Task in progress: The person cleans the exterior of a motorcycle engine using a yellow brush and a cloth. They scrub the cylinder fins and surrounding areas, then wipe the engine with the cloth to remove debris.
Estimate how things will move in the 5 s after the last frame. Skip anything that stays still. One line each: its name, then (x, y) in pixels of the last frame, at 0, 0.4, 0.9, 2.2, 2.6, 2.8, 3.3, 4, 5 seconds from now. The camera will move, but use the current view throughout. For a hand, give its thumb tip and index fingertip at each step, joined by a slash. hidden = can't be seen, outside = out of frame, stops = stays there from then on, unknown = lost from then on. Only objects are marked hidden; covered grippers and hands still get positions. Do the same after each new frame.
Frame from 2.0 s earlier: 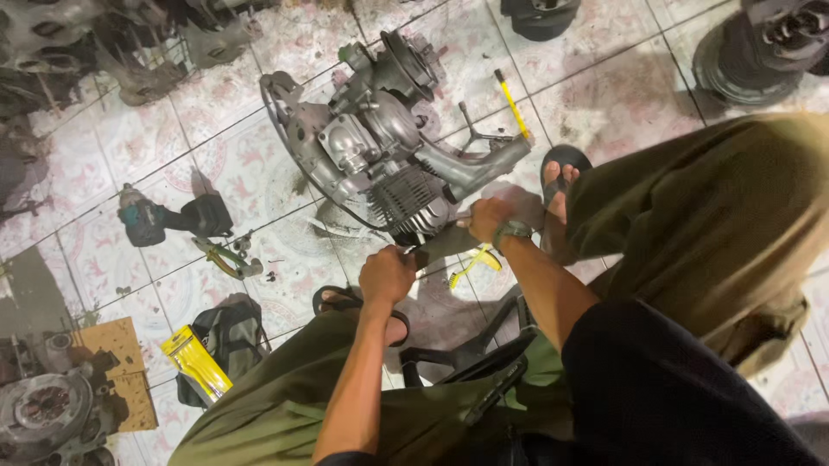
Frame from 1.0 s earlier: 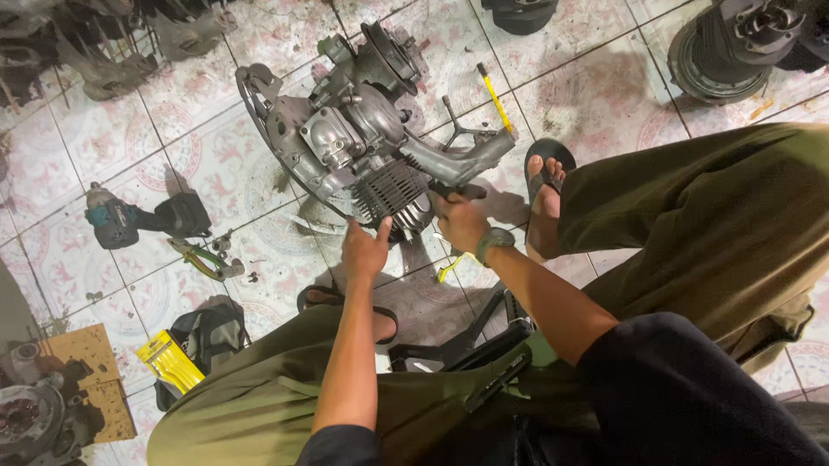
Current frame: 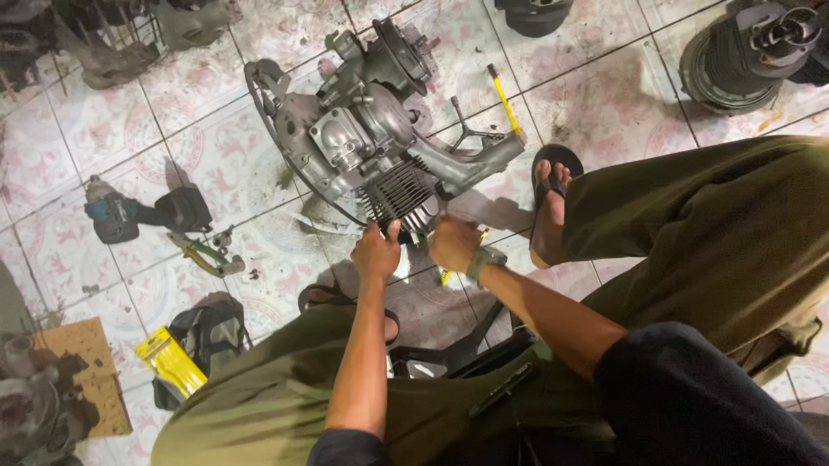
right hand: (431, 237)/(438, 223) (427, 233)/(432, 217) (424, 243)/(420, 221) (434, 236)/(427, 224) (432, 233)/(423, 221) (423, 229)/(416, 213) (430, 228)/(422, 217) (421, 222)/(424, 214) (452, 222)/(451, 218)

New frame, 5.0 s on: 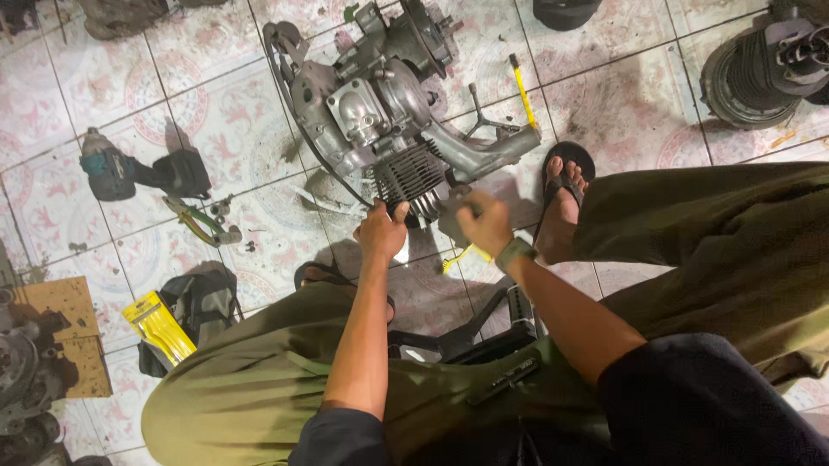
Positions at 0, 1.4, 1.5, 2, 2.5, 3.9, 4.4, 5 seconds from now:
dirty brown cloth: (457, 215) (508, 144) stops
yellow-handled brush: (483, 255) hidden hidden (476, 223) (437, 242) (419, 235) stops
right hand: (463, 209)/(462, 205) (463, 232)/(463, 218) (464, 234)/(467, 219) (466, 206)/(483, 198) (428, 228)/(442, 223) (424, 217)/(436, 217) (420, 211)/(427, 214) (422, 212)/(428, 214)

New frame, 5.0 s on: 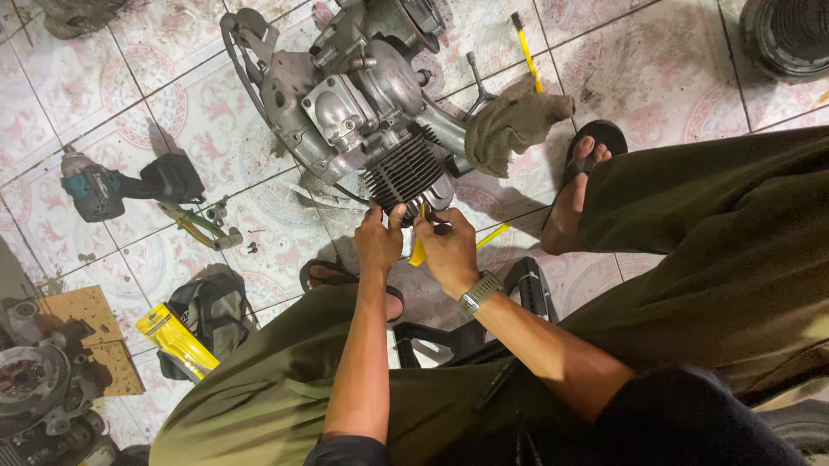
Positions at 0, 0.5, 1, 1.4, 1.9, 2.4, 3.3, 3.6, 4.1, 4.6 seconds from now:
left hand: (401, 206)/(376, 204) (401, 208)/(377, 205) (400, 206)/(375, 203) (401, 206)/(375, 203) (413, 221)/(375, 204) (412, 222)/(372, 203) (416, 222)/(373, 203) stops

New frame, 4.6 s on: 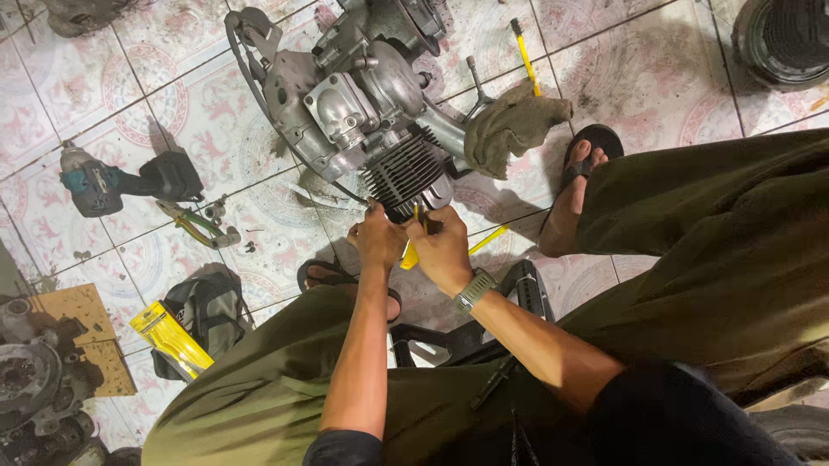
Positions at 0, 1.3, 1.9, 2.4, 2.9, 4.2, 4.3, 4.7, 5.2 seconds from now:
yellow-handled brush: (413, 241) (410, 242) (411, 234) (408, 238) (416, 235) (434, 234) stops
left hand: (419, 219)/(370, 202) (404, 223)/(370, 200) (404, 220)/(370, 203) (397, 220)/(369, 203) (418, 218)/(370, 200) (433, 213)/(370, 201) stops
right hand: (411, 224)/(422, 219) (413, 225)/(425, 220) (415, 214)/(425, 214) (411, 215)/(427, 214) (416, 216)/(424, 218) (433, 216)/(440, 214) (435, 217)/(441, 215) (432, 211)/(437, 210) (434, 219)/(439, 216)

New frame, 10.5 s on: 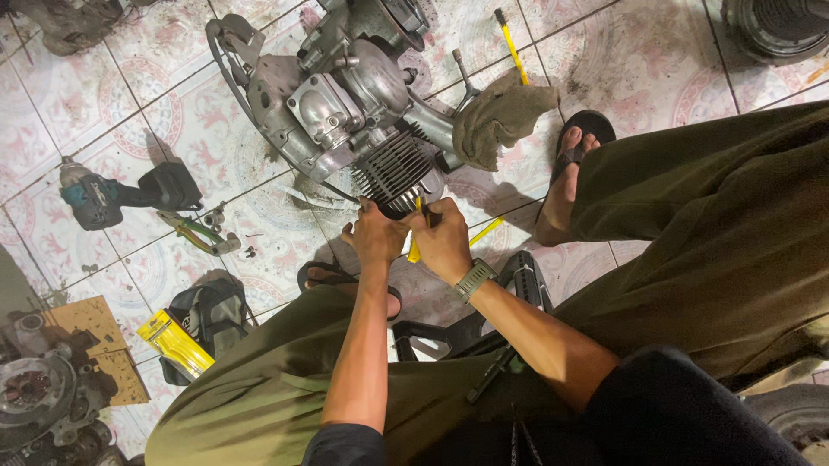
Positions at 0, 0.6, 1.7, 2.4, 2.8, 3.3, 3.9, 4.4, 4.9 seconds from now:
yellow-handled brush: (417, 230) (418, 232) (422, 241) (443, 200) (442, 199) (441, 201) (440, 202) (437, 204) (430, 209)
left hand: (414, 218)/(361, 200) (418, 216)/(361, 203) (423, 218)/(361, 201) (438, 207)/(361, 201) (436, 207)/(361, 206) (438, 206)/(362, 205) (437, 207)/(363, 206) (435, 209)/(361, 205) (416, 198)/(362, 199)
right hand: (418, 213)/(428, 210) (417, 215)/(428, 210) (418, 228)/(427, 221) (439, 208)/(438, 191) (438, 209)/(437, 195) (440, 209)/(437, 196) (436, 211)/(435, 197) (436, 214)/(433, 198) (428, 221)/(430, 205)

